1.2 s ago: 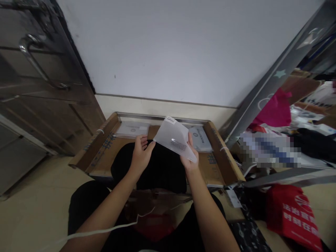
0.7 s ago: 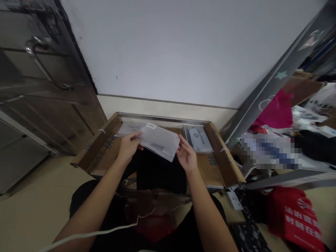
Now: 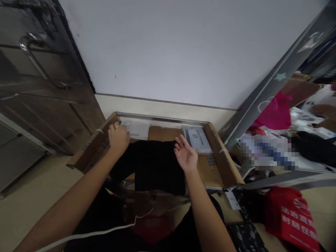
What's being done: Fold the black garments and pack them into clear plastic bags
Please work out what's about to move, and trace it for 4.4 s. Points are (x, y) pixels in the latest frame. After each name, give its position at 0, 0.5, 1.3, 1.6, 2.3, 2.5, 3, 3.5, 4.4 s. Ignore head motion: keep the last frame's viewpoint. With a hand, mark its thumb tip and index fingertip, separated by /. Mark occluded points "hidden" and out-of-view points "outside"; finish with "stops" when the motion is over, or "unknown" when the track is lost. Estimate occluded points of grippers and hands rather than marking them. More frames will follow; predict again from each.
black garment: (154, 165) (154, 165) (154, 165) (164, 179) (162, 163) (159, 161) (157, 176) (155, 177) (151, 177)
left hand: (128, 132)/(126, 128) (136, 138)/(139, 137) (164, 169)/(168, 169) (160, 164)/(165, 165) (153, 129)/(161, 129) (149, 131)/(150, 123) (143, 165)/(144, 159) (141, 169)/(142, 163) (136, 168)/(134, 158)
right hand: (185, 144)/(182, 135) (185, 144)/(182, 137) (183, 145)/(181, 141) (183, 145)/(181, 141) (166, 153)/(168, 142) (179, 143)/(179, 141) (183, 163)/(182, 162) (182, 168)/(181, 163) (185, 194)/(181, 186)

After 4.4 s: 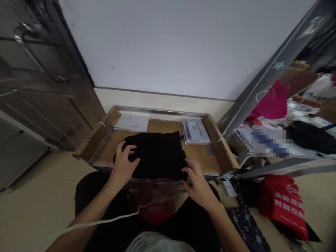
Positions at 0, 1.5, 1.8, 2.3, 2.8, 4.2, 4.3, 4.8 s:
left hand: (138, 158)/(136, 149) (145, 135)/(146, 135) (145, 132)/(145, 134) (145, 132)/(145, 133) (144, 135)/(145, 128) (110, 153)/(111, 149) (108, 152)/(109, 149) (119, 151)/(121, 145)
right hand: (185, 180)/(181, 173) (184, 137)/(182, 138) (180, 127)/(178, 129) (175, 130)/(175, 129) (178, 129)/(175, 126) (184, 172)/(183, 160) (184, 171)/(182, 161) (184, 169)/(182, 164)

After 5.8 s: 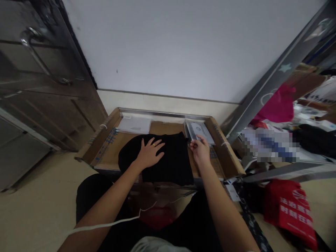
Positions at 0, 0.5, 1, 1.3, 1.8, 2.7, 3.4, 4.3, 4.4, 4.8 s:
clear plastic bag: (198, 131) (177, 127) (171, 135) (171, 135) (171, 135) (165, 135) (167, 136) (170, 134) stops
left hand: (163, 153)/(166, 144) (159, 150)/(161, 143) (159, 149)/(160, 148) (167, 146)/(163, 144) (166, 146)/(158, 142) (149, 127)/(143, 129) (162, 135)/(158, 138) (164, 140)/(162, 136) (164, 143)/(162, 138) (164, 148)/(163, 141)
right hand: (193, 140)/(197, 135) (178, 143)/(178, 137) (167, 145)/(166, 142) (168, 146)/(166, 141) (168, 146)/(168, 135) (171, 149)/(171, 137) (171, 149)/(173, 136) (179, 143)/(181, 134) (180, 143)/(183, 134) (183, 141)/(188, 133)

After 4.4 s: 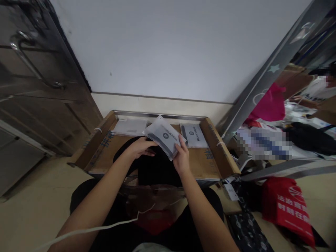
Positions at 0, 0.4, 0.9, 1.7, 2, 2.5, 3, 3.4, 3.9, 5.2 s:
black garment: (155, 167) (155, 167) (155, 167) (155, 167) (155, 167) (155, 167) (155, 167) (155, 167) (155, 167) (158, 157)
clear plastic bag: (165, 137) (167, 137) (189, 126) (151, 147) (155, 142) (133, 126) (133, 124) (132, 125) (126, 130) (126, 130)
left hand: (160, 145)/(158, 140) (160, 150)/(159, 143) (157, 148)/(150, 153) (144, 143)/(145, 128) (144, 143)/(144, 135) (121, 127)/(123, 126) (134, 134)/(136, 135) (128, 132)/(127, 136) (149, 140)/(153, 135) (158, 121)/(164, 122)
right hand: (175, 144)/(179, 135) (179, 142)/(184, 134) (199, 134)/(205, 128) (174, 147)/(173, 130) (175, 140)/(176, 129) (187, 144)/(186, 140) (187, 148)/(186, 145) (188, 149)/(186, 146) (188, 149)/(186, 147) (172, 148)/(175, 137)

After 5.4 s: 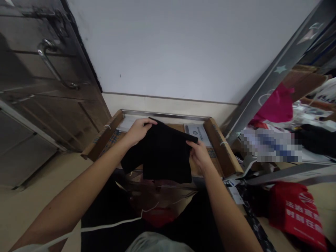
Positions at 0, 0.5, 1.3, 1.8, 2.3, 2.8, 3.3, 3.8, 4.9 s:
black garment: (163, 150) (161, 158) (160, 156) (160, 156) (160, 156) (162, 155) (166, 162) (160, 155) (159, 155)
left hand: (152, 125)/(157, 124) (153, 158)/(151, 152) (149, 161)/(149, 152) (147, 181)/(149, 162) (143, 164)/(148, 160) (150, 130)/(151, 128) (167, 154)/(165, 153) (123, 149)/(122, 148) (124, 146)/(123, 148)
right hand: (185, 142)/(185, 139) (185, 155)/(185, 152) (185, 159)/(184, 153) (190, 182)/(187, 174) (191, 164)/(188, 163) (182, 131)/(182, 132) (184, 137)/(182, 133) (185, 138)/(183, 136) (193, 142)/(200, 137)

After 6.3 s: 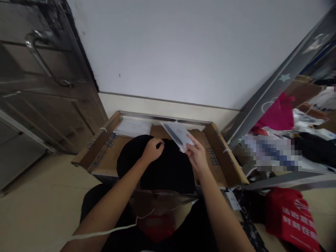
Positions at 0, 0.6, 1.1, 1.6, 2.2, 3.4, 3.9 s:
clear plastic bag: (178, 134) (166, 134) (167, 134) (167, 135) (167, 136) (167, 139) (169, 135)
left hand: (162, 144)/(164, 145) (168, 148)/(161, 144) (164, 143)/(159, 141) unknown
right hand: (185, 145)/(186, 135) (169, 148)/(172, 133) (170, 149)/(172, 132) (173, 151)/(173, 134) (175, 152)/(172, 136) (178, 146)/(176, 139) (173, 148)/(177, 135)

